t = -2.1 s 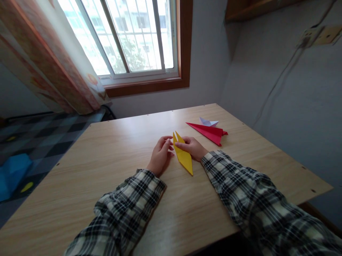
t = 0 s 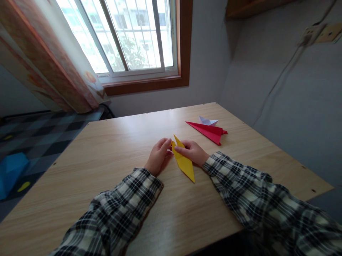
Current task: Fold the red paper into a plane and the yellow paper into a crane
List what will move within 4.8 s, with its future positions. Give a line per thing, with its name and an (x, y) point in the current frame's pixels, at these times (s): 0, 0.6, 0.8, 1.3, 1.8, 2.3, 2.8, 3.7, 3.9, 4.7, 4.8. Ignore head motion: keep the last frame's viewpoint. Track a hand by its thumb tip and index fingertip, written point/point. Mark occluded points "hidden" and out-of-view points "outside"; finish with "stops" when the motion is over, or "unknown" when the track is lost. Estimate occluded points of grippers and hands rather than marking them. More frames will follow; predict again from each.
yellow origami crane: (183, 159) (183, 159) (182, 159) (181, 158) (184, 148) (181, 141) (179, 144) (174, 145) (175, 146) stops
left hand: (173, 139)/(172, 146) (174, 142)/(173, 146) (174, 142)/(172, 146) (171, 140)/(170, 145) (175, 142)/(174, 152) (179, 145)/(178, 150) (174, 143)/(175, 148) (166, 140)/(164, 150) stops
right hand: (173, 149)/(175, 153) (173, 150)/(175, 154) (173, 149)/(174, 154) (174, 146)/(174, 152) (183, 135)/(179, 139) (190, 131)/(179, 135) unknown

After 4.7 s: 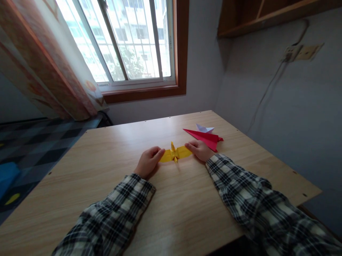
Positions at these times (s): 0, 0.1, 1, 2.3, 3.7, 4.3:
yellow origami crane: (175, 154) (175, 154) (174, 146) (186, 130) stops
left hand: (166, 150)/(163, 158) (166, 150)/(163, 157) (158, 146)/(160, 144) (159, 147)/(161, 146) (162, 165)/(159, 150) (166, 169)/(163, 155)
right hand: (184, 144)/(190, 152) (184, 144)/(191, 152) (188, 140)/(189, 144) (188, 139)/(187, 134) (167, 173)/(169, 150) (166, 171)/(170, 153)

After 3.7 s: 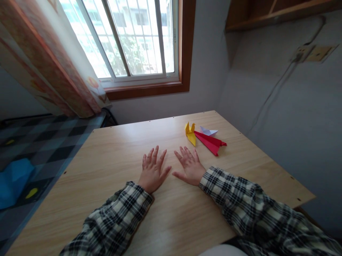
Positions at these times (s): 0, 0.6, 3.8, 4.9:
yellow origami crane: (190, 134) (190, 134) (179, 163) (176, 162)
left hand: (168, 166)/(165, 151) (172, 170)/(168, 156) (176, 157)/(178, 156) (175, 157)/(178, 154)

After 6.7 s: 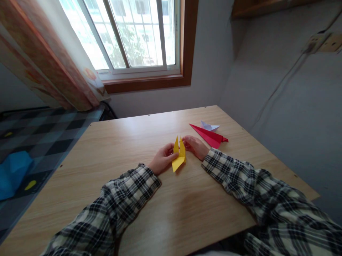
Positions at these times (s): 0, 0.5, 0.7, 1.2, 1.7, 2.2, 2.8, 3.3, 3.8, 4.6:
yellow origami crane: (179, 154) (180, 155) (174, 147) (179, 148) (172, 143) (176, 144) (175, 144) (177, 143) stops
left hand: (181, 155)/(181, 150) (182, 155)/(181, 149) (176, 148)/(174, 144) (175, 146)/(180, 146) (172, 145)/(172, 146) (176, 149)/(175, 147) (174, 146)/(171, 138) (176, 149)/(174, 149) (181, 154)/(179, 151) (177, 150)/(177, 151)
right hand: (183, 138)/(181, 143) (184, 137)/(182, 140) (182, 149)/(181, 140) (180, 149)/(181, 144) (181, 143)/(181, 145) (178, 152)/(178, 148) (180, 148)/(177, 146) stops

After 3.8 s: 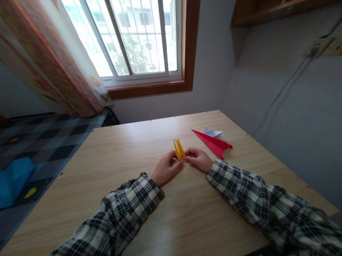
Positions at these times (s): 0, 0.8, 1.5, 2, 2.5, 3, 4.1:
left hand: (185, 162)/(183, 158) (181, 157)/(180, 158) (182, 157)/(181, 155) (179, 154)/(178, 156) (182, 157)/(179, 152) (183, 158)/(181, 153) (178, 154)/(174, 147)
right hand: (182, 159)/(183, 156) (183, 156)/(183, 153) (183, 159)/(183, 155) (184, 159)/(186, 150) (184, 158)/(182, 147) (184, 160)/(183, 150) (186, 156)/(183, 160)

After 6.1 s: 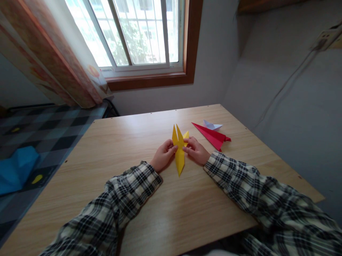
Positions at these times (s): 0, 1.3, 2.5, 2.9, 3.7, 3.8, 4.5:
right hand: (182, 148)/(180, 142) (182, 148)/(180, 149) (182, 149)/(180, 147) (182, 147)/(181, 142) (182, 147)/(185, 144) (182, 146)/(187, 143) (182, 146)/(180, 143)

